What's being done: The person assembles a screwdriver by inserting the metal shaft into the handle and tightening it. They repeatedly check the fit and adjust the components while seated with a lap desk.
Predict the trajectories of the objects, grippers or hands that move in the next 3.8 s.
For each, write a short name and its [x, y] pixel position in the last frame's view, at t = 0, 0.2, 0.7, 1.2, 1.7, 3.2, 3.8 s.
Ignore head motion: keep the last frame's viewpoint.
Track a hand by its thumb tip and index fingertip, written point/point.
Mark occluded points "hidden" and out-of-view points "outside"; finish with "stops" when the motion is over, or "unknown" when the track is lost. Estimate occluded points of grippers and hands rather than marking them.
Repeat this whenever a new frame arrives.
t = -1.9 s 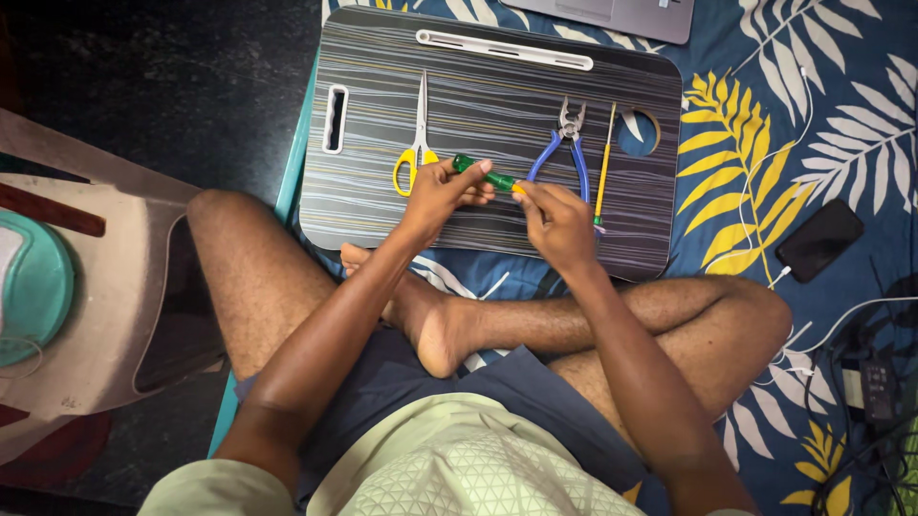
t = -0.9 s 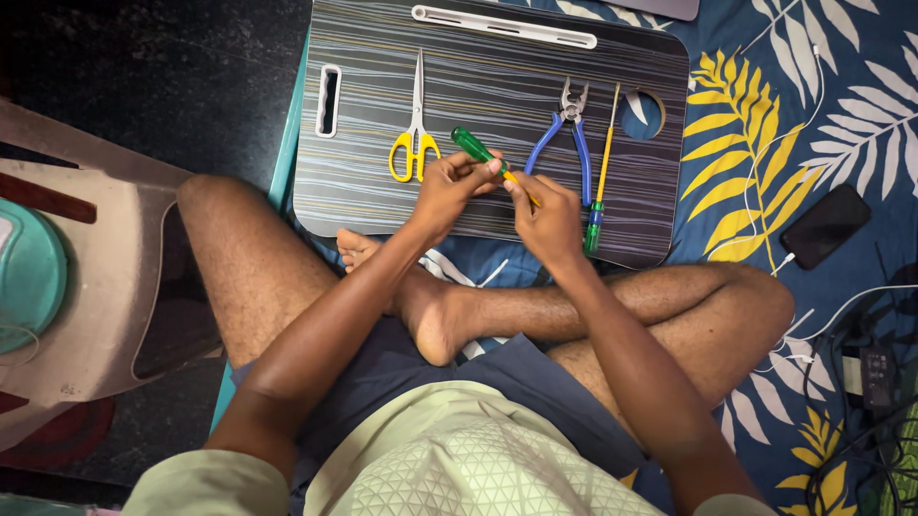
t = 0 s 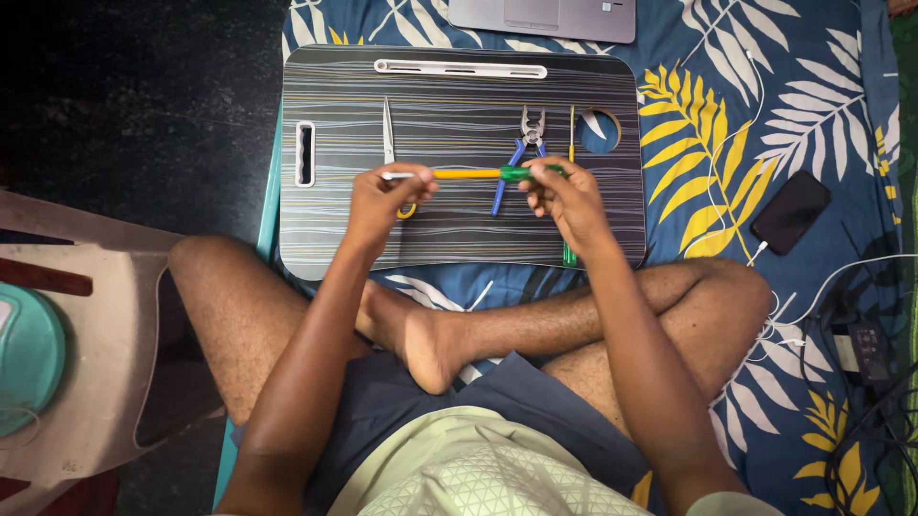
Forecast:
green screwdriver handle: [532, 173] [499, 215] [505, 205] [512, 194] [516, 193] [507, 202] [481, 204]
yellow-sleeved metal screwdriver shaft: [445, 173] [432, 176] [402, 148] [402, 157] [408, 162] [426, 175] [440, 153]
left hand: [425, 175]/[430, 173] [423, 169]/[431, 169] [418, 170]/[424, 168] [407, 154]/[417, 149] [416, 159]/[424, 154] [456, 177]/[459, 178] [463, 183]/[467, 179]
right hand: [538, 168]/[528, 167] [497, 216]/[491, 207] [463, 205]/[453, 222] [489, 197]/[496, 178] [492, 198]/[498, 177] [484, 205]/[491, 186] [468, 204]/[474, 189]

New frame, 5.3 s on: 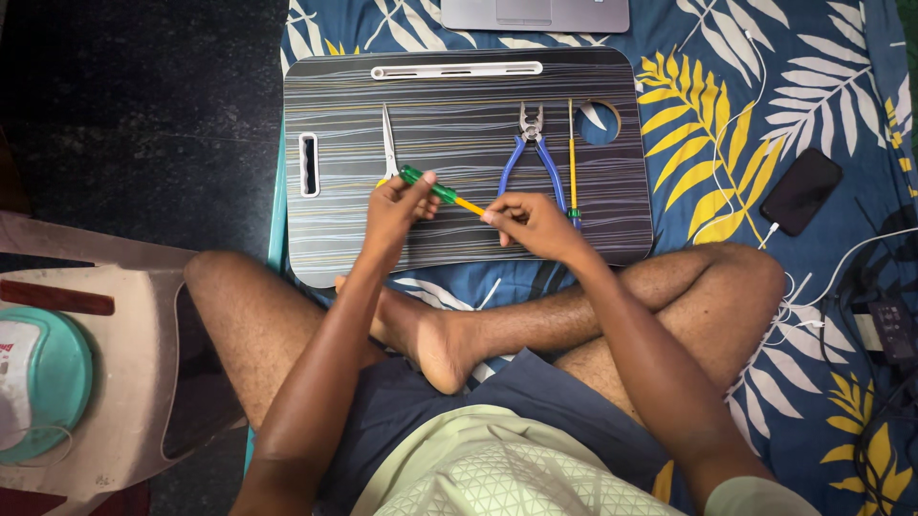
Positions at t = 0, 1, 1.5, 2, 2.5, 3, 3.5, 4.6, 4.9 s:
green screwdriver handle: [427, 185] [475, 145] [548, 168] [514, 237] [504, 221] [494, 205] [506, 200] [499, 204] [540, 196]
yellow-sleeved metal screwdriver shaft: [479, 211] [465, 227] [475, 191] [452, 181] [449, 179] [424, 163] [429, 169] [428, 170] [350, 149]
left hand: [429, 177]/[431, 189] [468, 197]/[481, 201] [451, 201]/[458, 192] [449, 188]/[452, 181] [458, 183]/[469, 178] [437, 167]/[444, 163] [445, 173]/[452, 167] [439, 168]/[447, 170] [338, 140]/[354, 143]
right hand: [487, 218]/[485, 221] [482, 225]/[473, 228] [562, 146]/[552, 159] [487, 211]/[479, 226] [479, 208]/[473, 201] [476, 210]/[480, 198] [490, 205]/[493, 186] [472, 204]/[500, 209] [513, 190]/[535, 208]

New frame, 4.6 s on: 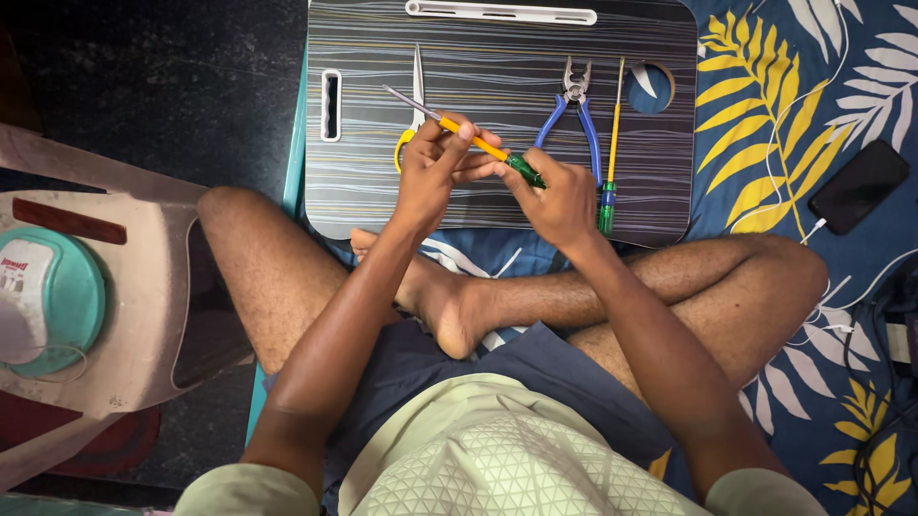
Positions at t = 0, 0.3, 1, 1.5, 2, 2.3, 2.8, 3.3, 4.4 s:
green screwdriver handle: [528, 172] [573, 166] [536, 166] [532, 169] [523, 173] [494, 177] [498, 181] [444, 118] [448, 117]
yellow-sleeved metal screwdriver shaft: [453, 128] [370, 96] [431, 115] [456, 132] [466, 110] [466, 84] [562, 149] [524, 152] [525, 160]
left hand: [466, 126]/[475, 128] [357, 85]/[375, 90] [423, 104]/[432, 105] [473, 130]/[479, 130] [489, 138]/[501, 126] [486, 134]/[498, 134] [521, 185]/[522, 168] [446, 115]/[446, 117] [465, 121]/[470, 119]
right hand: [498, 169]/[528, 177] [544, 157]/[566, 180] [514, 168]/[524, 157] [513, 175]/[518, 154] [503, 172]/[499, 174] [524, 169]/[522, 171] [568, 138]/[554, 144] [562, 166]/[556, 161] [502, 157]/[529, 174]

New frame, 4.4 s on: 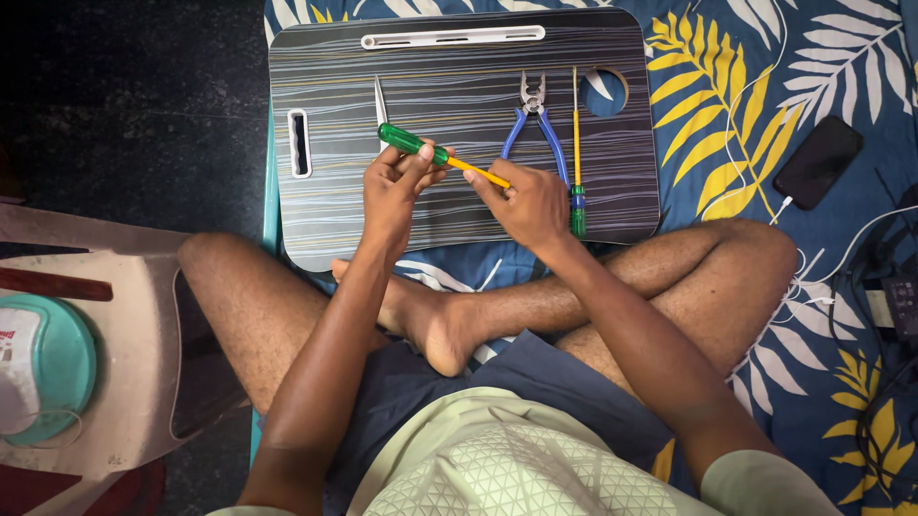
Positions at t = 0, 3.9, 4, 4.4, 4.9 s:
green screwdriver handle: [412, 145] [424, 153] [422, 154] [430, 158] [431, 172]
yellow-sleeved metal screwdriver shaft: [489, 176] [486, 200] [485, 203] [491, 181] [498, 194]
left hand: [427, 147]/[433, 144] [435, 158]/[442, 160] [431, 159]/[438, 160] [442, 161]/[446, 158] [442, 175]/[449, 172]

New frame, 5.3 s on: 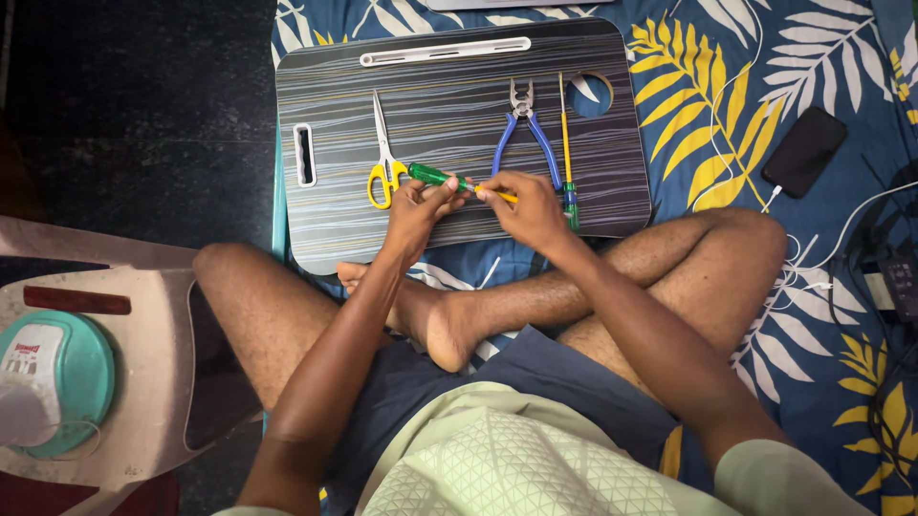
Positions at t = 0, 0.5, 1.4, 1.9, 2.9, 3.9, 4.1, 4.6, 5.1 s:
green screwdriver handle: [439, 178] [450, 165] [471, 141] [545, 116] hidden [553, 152] [554, 154] [553, 145] [554, 129]
yellow-sleeved metal screwdriver shaft: [506, 196] [506, 197] [493, 216] [489, 188] [450, 158] [473, 171] [476, 179] [475, 171] [481, 171]
left hand: [452, 182]/[457, 179] [466, 174]/[470, 178] [465, 173]/[478, 172] [474, 198]/[480, 197] [458, 176]/[467, 168] [456, 180]/[458, 173] [464, 187]/[464, 181] [455, 180]/[458, 176] [463, 187]/[464, 181]
right hand: [481, 193]/[483, 186] [480, 185]/[485, 185] [481, 190]/[482, 182] [514, 158]/[512, 151] [482, 199]/[473, 197] [552, 137]/[553, 140] [550, 140]/[554, 140] [547, 138]/[555, 126] [551, 130]/[561, 103]

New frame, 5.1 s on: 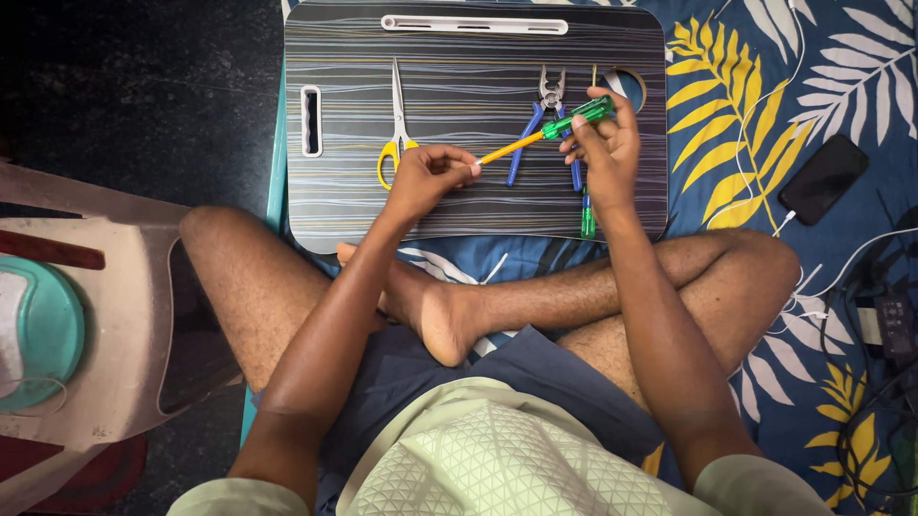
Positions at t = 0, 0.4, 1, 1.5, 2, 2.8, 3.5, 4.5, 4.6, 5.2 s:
green screwdriver handle: [578, 119] [574, 121] [574, 134] [571, 138] [569, 137] [558, 128] [553, 152] [570, 144] stops
yellow-sleeved metal screwdriver shaft: [495, 155] [487, 143] [486, 150] [484, 151] [481, 149] [471, 138] [466, 148] [482, 143] stops
left hand: [473, 169]/[476, 162] [460, 149]/[464, 146] [465, 151]/[465, 161] [464, 152]/[464, 155] [460, 148]/[460, 154] [440, 126]/[448, 145] [438, 128]/[450, 146] [449, 135]/[456, 141] stops
right hand: [575, 120]/[590, 92] [572, 116]/[583, 106] [565, 119]/[575, 124] [561, 129]/[575, 125] [559, 127]/[573, 121] [565, 125]/[576, 111] [540, 155]/[544, 142] [548, 129]/[556, 142] [548, 128]/[557, 133] [534, 149]/[544, 138]

